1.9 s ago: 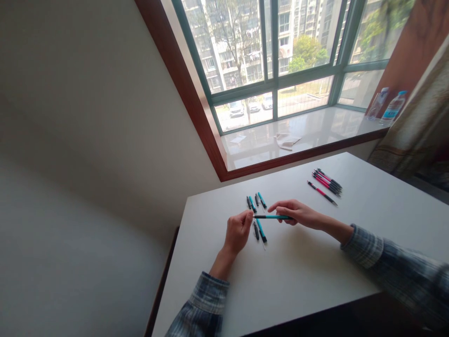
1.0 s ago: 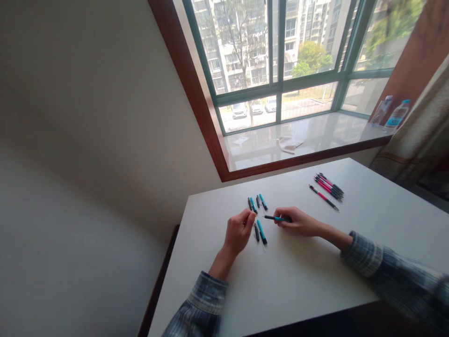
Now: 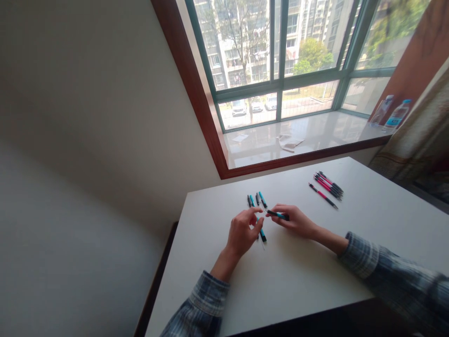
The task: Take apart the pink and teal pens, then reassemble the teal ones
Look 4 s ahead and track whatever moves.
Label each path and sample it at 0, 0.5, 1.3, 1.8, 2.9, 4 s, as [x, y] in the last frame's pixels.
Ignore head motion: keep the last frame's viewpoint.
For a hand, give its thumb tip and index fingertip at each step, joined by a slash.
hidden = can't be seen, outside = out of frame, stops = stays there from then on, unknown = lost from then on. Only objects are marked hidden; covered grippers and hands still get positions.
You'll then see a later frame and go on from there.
teal pen barrel: [280, 215] [276, 221] [269, 204] [272, 227] stops
black pen grip section: [272, 213] [265, 220] [263, 197] [259, 214] [260, 217] [257, 214]
left hand: [262, 219]/[263, 213] [249, 210]/[251, 206] [250, 207]/[250, 201] [254, 211]/[264, 206] [260, 212]/[265, 215] [263, 217]/[262, 215]
right hand: [273, 219]/[267, 217] [270, 225]/[268, 225] [270, 206]/[264, 210] [269, 219]/[264, 230] [264, 231]/[265, 237] [266, 223]/[265, 231]

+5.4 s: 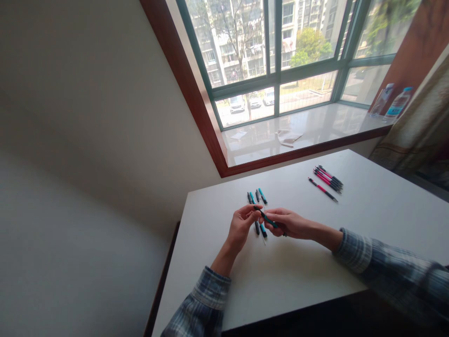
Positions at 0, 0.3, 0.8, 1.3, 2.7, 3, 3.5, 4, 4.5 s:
teal pen barrel: [271, 222] [271, 222] [273, 220] [271, 222] [276, 212] [274, 217] [276, 216] [283, 220] [282, 212]
black pen grip section: [257, 209] [255, 208] [257, 208] [247, 205] [231, 206] [244, 208] [227, 207] [236, 208] [236, 208]
left hand: [261, 212]/[263, 208] [263, 213]/[258, 213] [263, 212]/[264, 207] [252, 207]/[249, 207] [243, 200]/[242, 204] [255, 204]/[255, 208] [238, 198]/[238, 202] [247, 201]/[247, 204] [248, 202]/[248, 204]
right hand: [265, 215]/[263, 223] [265, 219]/[266, 226] [267, 211]/[267, 222] [264, 223]/[262, 220] [265, 214]/[267, 220] [263, 223]/[269, 228] [273, 219]/[279, 222] [283, 225]/[292, 226] [277, 217]/[272, 217]

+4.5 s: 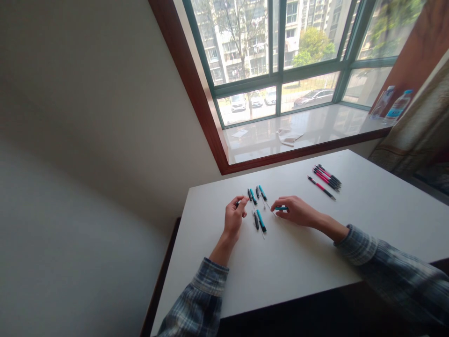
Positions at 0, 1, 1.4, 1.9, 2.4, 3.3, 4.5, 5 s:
black pen grip section: [237, 204] [239, 205] [249, 211] [256, 216] [253, 205] [251, 206] [261, 217] hidden
left hand: [249, 197]/[248, 200] [251, 199]/[250, 201] [264, 208]/[264, 210] [273, 215]/[273, 216] [260, 205]/[262, 204] [257, 203]/[262, 205] [272, 218]/[275, 212] [272, 219]/[270, 218]
right hand: [277, 213]/[272, 213] [275, 219]/[271, 223] [271, 214]/[268, 209] [270, 217]/[268, 212] [272, 213]/[270, 206] [271, 211]/[268, 207] [269, 215]/[265, 206] [272, 204]/[268, 203]

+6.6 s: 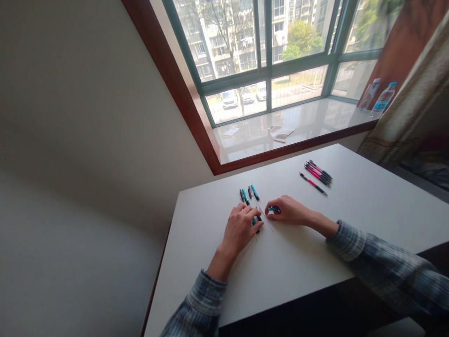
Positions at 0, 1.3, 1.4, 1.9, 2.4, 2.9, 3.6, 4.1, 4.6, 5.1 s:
teal pen barrel: [274, 209] [266, 214] [266, 212] [264, 208] [264, 203] [270, 196] [270, 209] [267, 213] [266, 217] [266, 217]
left hand: [262, 223]/[262, 218] [258, 211]/[260, 202] [259, 212]/[262, 207] [256, 209]/[257, 207] [261, 212]/[260, 211] [254, 207]/[253, 205] [254, 207]/[255, 202] [255, 208]/[254, 204] [258, 211]/[257, 204] [262, 215]/[261, 205]
right hand: [270, 216]/[267, 216] [266, 209]/[265, 214] [265, 208]/[264, 212] [265, 206]/[263, 205] [269, 200]/[268, 195] [270, 198]/[270, 196] [276, 213]/[269, 217] [271, 218]/[267, 220] [266, 214]/[263, 214] [262, 213]/[261, 212]

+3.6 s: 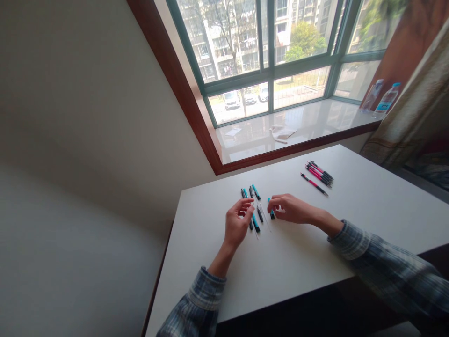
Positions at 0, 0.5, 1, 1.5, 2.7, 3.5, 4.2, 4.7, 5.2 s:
left hand: [255, 206]/[256, 201] [256, 207]/[255, 203] [259, 210]/[258, 203] [264, 214]/[263, 204] [253, 211]/[256, 209] [248, 212]/[253, 210] [250, 212]/[255, 212] [255, 219]/[261, 219] [229, 201]/[235, 200]
right hand: [277, 212]/[270, 216] [272, 217]/[269, 219] [267, 213]/[265, 213] [264, 212]/[262, 211] [266, 208]/[264, 210] [272, 214]/[272, 217] [292, 182]/[291, 183] [307, 176]/[306, 173] [293, 184]/[290, 175]

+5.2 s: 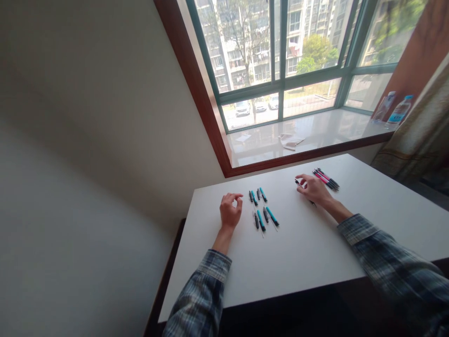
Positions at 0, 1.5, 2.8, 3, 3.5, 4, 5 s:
pink pen with black grip: [305, 192] [265, 189] [281, 186] [287, 188] [302, 207] [298, 176] [273, 183]
left hand: [238, 198]/[244, 198] [252, 191]/[250, 199] [248, 188]/[247, 194] [261, 195]/[263, 192] [285, 212]/[293, 205] [245, 187]/[248, 179] [240, 195]/[246, 191]
right hand: [298, 187]/[295, 179] [274, 189]/[277, 190] [276, 189]/[278, 193] [274, 189]/[274, 192] [285, 206]/[286, 208] [285, 182]/[285, 180] [269, 184]/[271, 187]

